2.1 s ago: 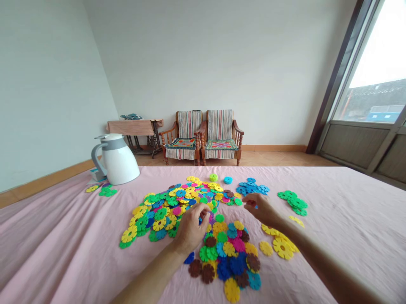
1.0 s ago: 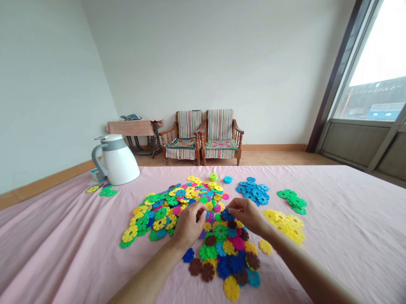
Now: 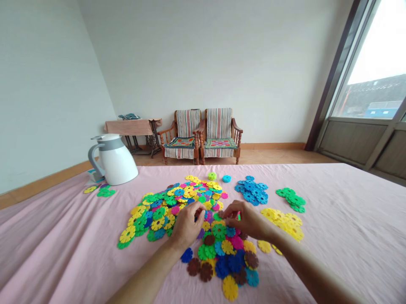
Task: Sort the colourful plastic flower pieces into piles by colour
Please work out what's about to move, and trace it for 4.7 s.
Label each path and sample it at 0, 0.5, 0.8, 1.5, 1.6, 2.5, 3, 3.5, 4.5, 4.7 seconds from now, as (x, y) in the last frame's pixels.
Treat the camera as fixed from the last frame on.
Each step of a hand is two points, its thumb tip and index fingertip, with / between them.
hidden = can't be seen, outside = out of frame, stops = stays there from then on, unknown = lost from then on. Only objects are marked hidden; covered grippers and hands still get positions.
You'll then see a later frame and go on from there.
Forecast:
green flower piece: (219, 231) (219, 231) (218, 229) (288, 189) hidden hidden hidden hidden hidden hidden
blue flower piece: hidden hidden hidden hidden hidden hidden (202, 214) (202, 214) (216, 220) (234, 199)
left hand: (204, 211)/(207, 213) (204, 211)/(207, 213) (204, 211)/(207, 214) (204, 211)/(207, 214) (204, 211)/(207, 214) (205, 212)/(208, 215) (196, 203)/(201, 201) (203, 220)/(207, 210) (212, 213)/(214, 219) (207, 209)/(209, 215)
right hand: (230, 221)/(226, 219) (222, 240)/(217, 226) (222, 238)/(217, 225) (292, 187)/(291, 183) (287, 186)/(286, 183) (243, 219)/(227, 215) (239, 230)/(220, 233) (235, 223)/(225, 227) (224, 221)/(223, 226) (239, 203)/(237, 210)

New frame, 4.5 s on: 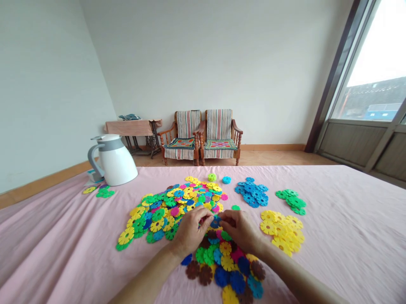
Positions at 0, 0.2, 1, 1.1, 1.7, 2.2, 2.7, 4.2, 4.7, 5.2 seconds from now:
blue flower piece: (216, 222) (234, 201) hidden hidden hidden hidden hidden hidden hidden hidden
small heap of multicoloured flower pieces: (224, 260) (224, 260) (224, 260) (224, 260) (224, 260) (224, 260) (218, 266) (197, 260) (203, 260) (164, 259)
large heap of multicoloured flower pieces: (170, 207) (170, 207) (170, 207) (170, 207) (170, 207) (170, 207) (174, 212) (197, 201) (193, 205) (193, 205)
left hand: (212, 214)/(214, 221) (207, 210)/(209, 217) (205, 214)/(210, 216) (207, 216)/(212, 218) (208, 221)/(214, 223) (198, 232)/(197, 206) (144, 248)/(143, 206) (197, 221)/(204, 193) (248, 299)/(264, 278) (203, 279)/(203, 275)
right hand: (224, 223)/(222, 227) (239, 204)/(237, 212) (234, 229)/(228, 231) (234, 231)/(227, 231) (231, 236)/(225, 237) (226, 247)/(220, 231) (226, 301)/(219, 235) (197, 287)/(188, 251) (244, 226)/(239, 227) (244, 228)/(239, 230)

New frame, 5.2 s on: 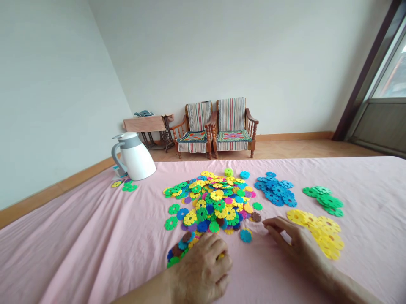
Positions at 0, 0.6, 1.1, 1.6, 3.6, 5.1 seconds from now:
small heap of multicoloured flower pieces: (189, 255) (169, 243) stops
large heap of multicoloured flower pieces: (211, 202) (211, 202) (215, 202) (214, 203) (213, 206) (219, 202)
left hand: (227, 276)/(228, 273) (176, 225)/(179, 208) (198, 217)/(199, 206) (187, 178)/(180, 181) (196, 179)/(190, 184) (213, 246)/(219, 218)
right hand: (269, 228)/(262, 229) (266, 227)/(260, 230) (265, 227)/(261, 231) (264, 226)/(259, 230) (263, 227)/(258, 231) (262, 242)/(252, 228)

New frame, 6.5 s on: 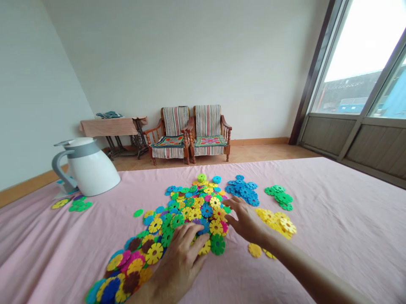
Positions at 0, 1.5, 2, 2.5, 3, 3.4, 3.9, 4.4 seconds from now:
yellow flower piece: (216, 228) (216, 227) (233, 209) hidden hidden hidden hidden hidden
yellow flower piece: hidden hidden (218, 229) (218, 229) (218, 229) (218, 233) (265, 229) hidden
right hand: (228, 215)/(221, 205) (220, 219)/(221, 213) (236, 204)/(233, 208) (260, 209)/(265, 217) (223, 237)/(214, 224) (221, 238)/(216, 229) (262, 217)/(263, 224) (258, 253)/(251, 246)

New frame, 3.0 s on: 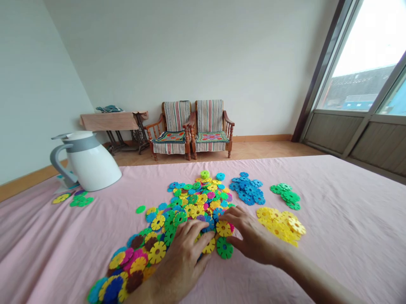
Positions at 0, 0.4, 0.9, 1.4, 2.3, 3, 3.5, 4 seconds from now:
yellow flower piece: (223, 228) (224, 232) (273, 228) hidden hidden hidden hidden hidden
yellow flower piece: (158, 222) (158, 222) (158, 222) (158, 222) (158, 222) (156, 223) (157, 241) (161, 236)
left hand: (207, 252)/(219, 234) (207, 253)/(218, 235) (207, 252)/(219, 233) (208, 253)/(218, 235) (215, 272)/(205, 282) (156, 228)/(161, 217) (159, 244)/(162, 238) (166, 237)/(167, 236)
right hand: (229, 236)/(219, 222) (227, 237)/(222, 228) (270, 216)/(270, 223) (265, 253)/(258, 246) (210, 201)/(208, 203) (243, 222)/(242, 228) (243, 224)/(243, 231) (251, 213)/(249, 216)

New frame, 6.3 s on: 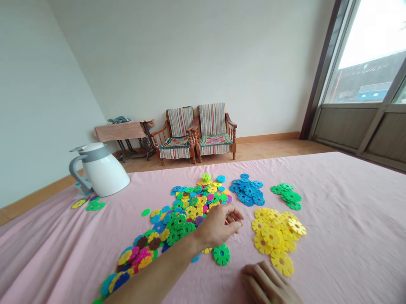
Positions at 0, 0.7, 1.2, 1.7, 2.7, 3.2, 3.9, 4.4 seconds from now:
green flower piece: (180, 221) (179, 221) (181, 217) (204, 233) (289, 196) hidden hidden hidden
green flower piece: (188, 230) (188, 230) (188, 230) (188, 230) (188, 230) (188, 230) (187, 234) (247, 197)
left hand: (242, 227)/(245, 223) (176, 228)/(180, 217) (179, 216)/(178, 216) (200, 230)/(200, 232) (162, 208)/(163, 208) (147, 213)/(146, 217) stops

